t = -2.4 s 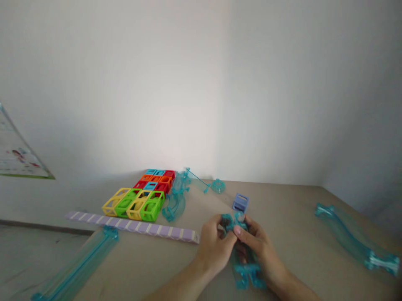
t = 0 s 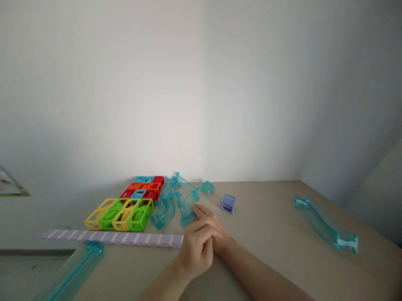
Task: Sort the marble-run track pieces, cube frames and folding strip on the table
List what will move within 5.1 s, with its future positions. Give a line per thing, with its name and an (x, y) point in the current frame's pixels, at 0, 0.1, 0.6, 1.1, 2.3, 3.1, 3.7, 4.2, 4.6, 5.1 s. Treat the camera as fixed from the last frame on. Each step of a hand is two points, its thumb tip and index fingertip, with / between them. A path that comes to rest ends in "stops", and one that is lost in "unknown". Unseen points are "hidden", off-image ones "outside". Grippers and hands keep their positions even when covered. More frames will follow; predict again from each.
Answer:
long wavy teal track piece: (325, 224) (325, 224) (325, 222) (256, 211) (219, 241) (211, 216) (175, 192) (177, 198) stops
lavender cube frame: (229, 203) (229, 203) (229, 203) (229, 203) (229, 203) (229, 203) (229, 203) (229, 203) (226, 224) (227, 224)
left hand: (210, 233)/(223, 237) (214, 245)/(224, 264) (215, 253)/(223, 270) (227, 235)/(232, 226) (209, 219)/(211, 219) (214, 228)/(204, 202) (212, 234)/(215, 216) (212, 232)/(219, 219) (222, 236)/(224, 217) (218, 225)/(217, 218)

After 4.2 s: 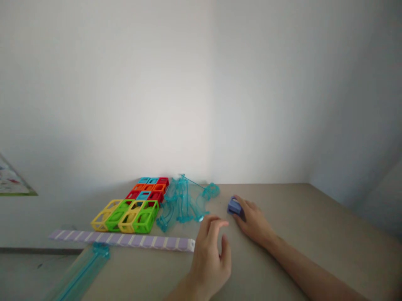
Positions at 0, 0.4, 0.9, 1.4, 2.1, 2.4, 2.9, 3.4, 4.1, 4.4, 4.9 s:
lavender cube frame: (236, 207) (236, 229) (238, 229) (232, 227) (266, 197) (274, 194) stops
left hand: (221, 237)/(228, 223) (231, 242)/(232, 222) (227, 230)/(225, 222) (224, 225)/(228, 218) (221, 229)/(223, 218) (220, 228)/(224, 219) (220, 229)/(224, 219) (233, 241)/(237, 234) (157, 194)/(158, 186) (151, 202)/(141, 199) (151, 210)/(141, 202)
right hand: (234, 213)/(232, 194) (236, 237)/(239, 206) (239, 240)/(238, 212) (236, 236)/(236, 211) (266, 201)/(265, 191) (277, 196)/(276, 185) (271, 197)/(272, 188) (240, 216)/(233, 211) (242, 214)/(236, 213) stops

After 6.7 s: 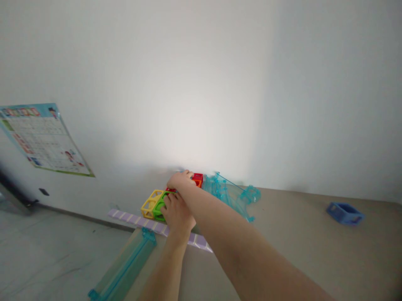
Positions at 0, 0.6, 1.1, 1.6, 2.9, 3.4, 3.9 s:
left hand: (182, 200)/(180, 199) (191, 203)/(179, 198) (188, 201)/(178, 198) (181, 200)/(178, 198) (192, 203)/(179, 198) stops
right hand: (173, 184)/(178, 178) (175, 185)/(177, 182) (173, 184)/(176, 178) (170, 184)/(179, 175) (206, 196)/(193, 186) (197, 190)/(194, 186) (202, 192)/(202, 185)

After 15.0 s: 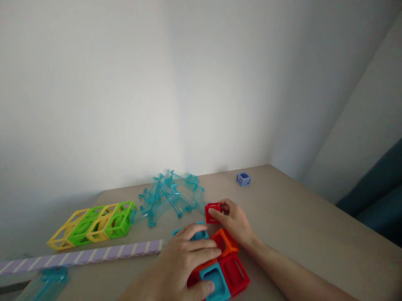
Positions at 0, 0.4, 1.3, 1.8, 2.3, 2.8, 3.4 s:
block of red, orange and blue cubes: (210, 258) (201, 254) (201, 259) (200, 263) (200, 265) (199, 248) (196, 242)
red cube frame: (214, 213) (215, 210) (211, 223) (196, 231) (203, 244) (183, 226) (187, 251)
left hand: (214, 295)/(224, 252) (194, 273)/(206, 241) (198, 286)/(210, 244) (192, 245)/(188, 213) (194, 256)/(195, 221) (175, 225)/(185, 215) (181, 234)/(195, 235)
right hand: (211, 208)/(214, 207) (214, 209)/(215, 201) (209, 221)/(210, 214) (205, 254)/(201, 216) (226, 283)/(219, 269) (226, 261)/(223, 255) (212, 265)/(211, 256)

